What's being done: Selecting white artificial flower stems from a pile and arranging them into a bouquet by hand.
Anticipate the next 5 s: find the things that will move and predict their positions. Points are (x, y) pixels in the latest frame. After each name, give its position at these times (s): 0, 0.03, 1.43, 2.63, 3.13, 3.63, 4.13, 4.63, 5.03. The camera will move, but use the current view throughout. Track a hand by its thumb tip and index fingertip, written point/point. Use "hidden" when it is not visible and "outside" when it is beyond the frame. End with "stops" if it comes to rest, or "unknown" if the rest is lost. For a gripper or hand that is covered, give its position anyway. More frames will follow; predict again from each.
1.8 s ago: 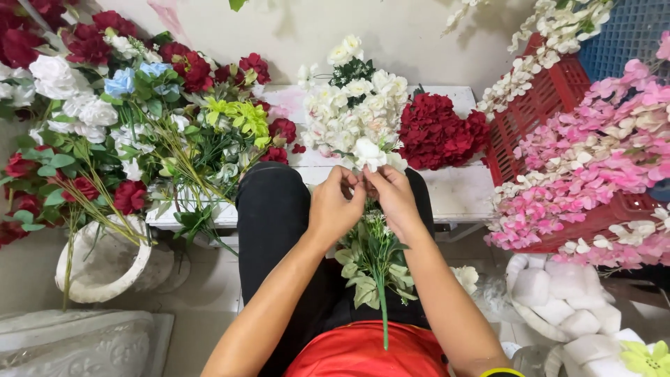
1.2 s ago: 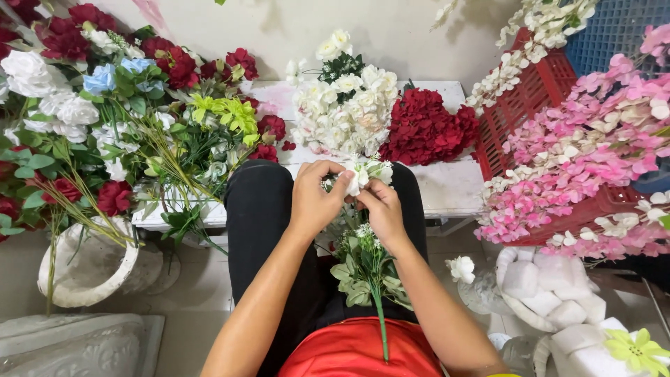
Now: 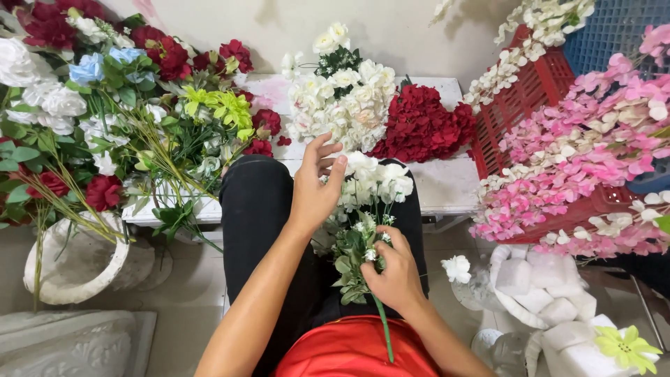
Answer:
white rose bouquet with green leaves: (366, 225) (366, 225) (354, 208) (362, 227) (360, 223) (359, 221) (357, 223) (359, 217) (359, 226)
left hand: (343, 158)/(334, 142) (340, 157)/(330, 139) (349, 180)/(351, 184) (346, 172)/(349, 170) (350, 156)/(347, 156) (348, 156)/(319, 136) (351, 194)/(355, 194) (346, 184)/(350, 187) (350, 189)/(356, 194)
right hand: (367, 259)/(371, 258) (368, 258)/(372, 256) (349, 237)/(378, 204) (362, 186)/(361, 189) (345, 215)/(350, 218) (354, 221)/(357, 221) (353, 222)/(359, 226) (349, 256)/(356, 249) (361, 187)/(355, 180)

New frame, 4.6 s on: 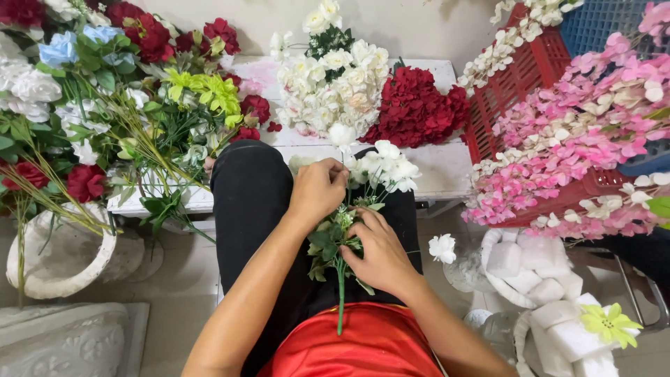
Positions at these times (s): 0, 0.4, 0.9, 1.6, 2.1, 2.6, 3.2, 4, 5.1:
white rose bouquet with green leaves: (354, 207) (353, 216) (348, 217) (348, 215) (347, 218) (344, 221) (360, 159) (351, 168) (344, 173)
left hand: (340, 174)/(344, 177) (345, 179)/(350, 184) (340, 179)/(347, 180) (333, 181)/(333, 180) (341, 190)/(336, 189) (340, 192)/(336, 198) (326, 153)/(321, 145) (359, 169)/(313, 133) (335, 149)/(306, 149)
right hand: (343, 247)/(350, 239) (356, 176)/(350, 169) (346, 164)/(349, 160) (362, 212)/(368, 209) (355, 205)/(367, 202) (342, 206)/(336, 214) (373, 176)/(359, 132) (349, 173)/(362, 144) (339, 205)/(364, 153)

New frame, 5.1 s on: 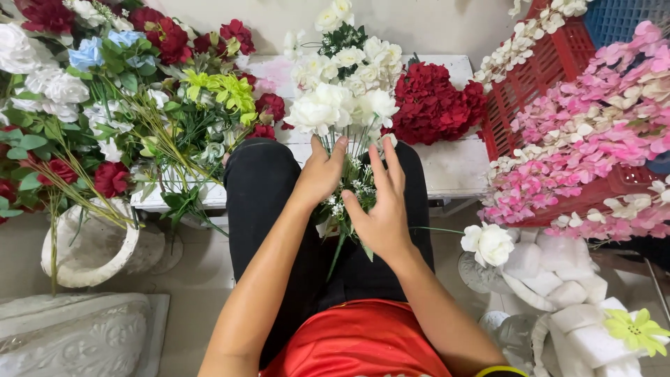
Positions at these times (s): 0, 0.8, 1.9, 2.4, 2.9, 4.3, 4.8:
white rose bouquet with green leaves: (352, 162) (356, 161) (359, 143) (356, 145) (353, 157) (348, 162) (336, 164)
left hand: (342, 138)/(313, 140) (348, 135)/(326, 135) (376, 166)/(331, 130) (377, 173)/(359, 170) (371, 147)/(308, 120) (382, 138)/(344, 80) (344, 117)/(319, 93)
right hand: (347, 193)/(371, 141) (390, 153)/(375, 158) (340, 129)/(358, 113) (336, 132)/(342, 122) (320, 140)/(347, 120) (305, 168)/(332, 125) (323, 166)/(343, 120)

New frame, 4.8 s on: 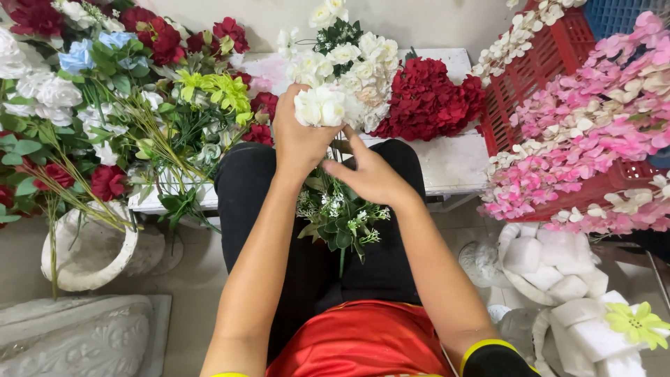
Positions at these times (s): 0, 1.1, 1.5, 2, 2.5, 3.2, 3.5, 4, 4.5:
white rose bouquet with green leaves: (333, 168) (325, 163) (328, 167) (344, 153) (337, 152) (337, 117) (346, 105) (351, 118) (351, 115)
left hand: (341, 119)/(315, 95) (330, 118)/(300, 92) (330, 116)/(306, 96) (343, 116)/(313, 91) (348, 116)/(312, 79) (341, 92)/(304, 50) (363, 128)/(329, 71) (369, 154)/(357, 104) (369, 146)/(357, 121)
right hand: (320, 169)/(341, 122) (347, 242)/(336, 230) (352, 218)/(343, 224) (393, 151)/(383, 135) (313, 159)/(323, 126) (314, 142)/(322, 104) (323, 137)/(333, 96) (348, 139)/(361, 95) (361, 138)/(378, 91)

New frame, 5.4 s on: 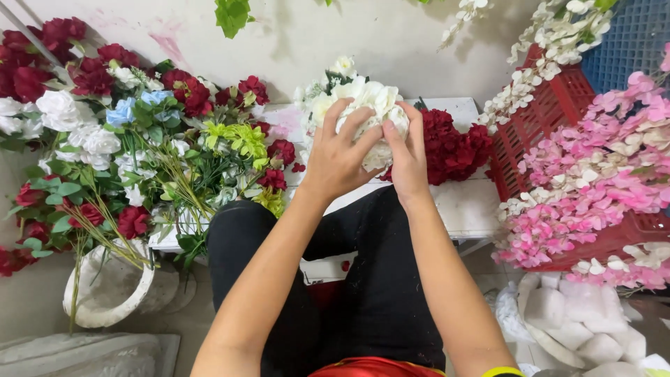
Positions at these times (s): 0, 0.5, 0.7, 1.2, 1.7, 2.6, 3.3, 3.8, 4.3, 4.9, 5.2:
white rose bouquet with green leaves: (358, 120) (364, 76) (363, 63) (354, 124) (352, 122) (359, 121) (374, 127) (384, 113) (376, 131) (366, 120) (362, 124)
left hand: (388, 152)/(382, 132) (393, 93)/(386, 65) (386, 72)/(382, 49) (364, 119)/(362, 89) (352, 109)/(336, 78) (347, 100)/(332, 89) (332, 98)/(304, 83) (339, 110)/(335, 108) (349, 109)/(331, 97) (356, 105)/(337, 91) (361, 112)/(336, 98)
right hand: (381, 120)/(388, 101) (389, 60)/(393, 41) (385, 43)/(389, 24) (371, 104)/(380, 94) (358, 105)/(370, 85) (335, 125)/(366, 90) (372, 120)/(379, 105) (386, 96)/(398, 84) (367, 127)/(372, 126) (370, 99)/(383, 84) (357, 115)/(373, 92)

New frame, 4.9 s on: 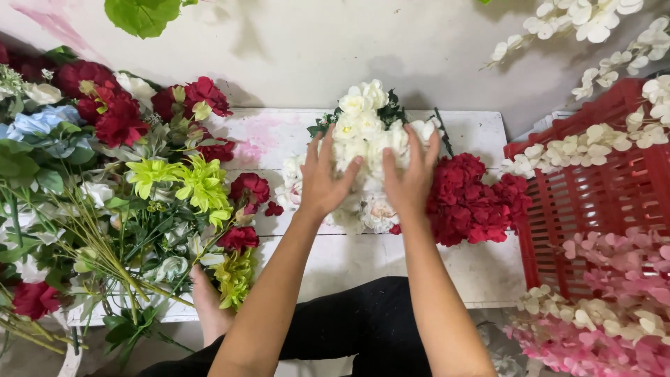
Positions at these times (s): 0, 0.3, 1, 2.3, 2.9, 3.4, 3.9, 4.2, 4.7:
light blue rose bunch: (37, 173) (37, 173) (37, 173) (83, 170) (75, 162) (71, 181) (112, 162) (108, 177) (102, 192)
small white flower bunch with olive stems: (47, 232) (47, 232) (47, 232) (44, 236) (29, 245) (48, 253) (39, 257) (44, 257) (51, 261)
left hand: (361, 157)/(333, 125) (367, 172)/(330, 137) (274, 215)/(228, 171) (101, 295)/(104, 287) (77, 295)/(85, 285) (101, 302)/(81, 287) (75, 312)/(58, 297) (85, 307)/(65, 296) (135, 291)/(113, 272)
right hand: (383, 150)/(404, 127) (360, 169)/(389, 139) (278, 206)/(298, 165) (134, 294)/(145, 261) (140, 262)/(141, 259) (130, 290)/(136, 290) (190, 249)/(193, 255) (178, 273)/(184, 275) (171, 289)/(160, 284)

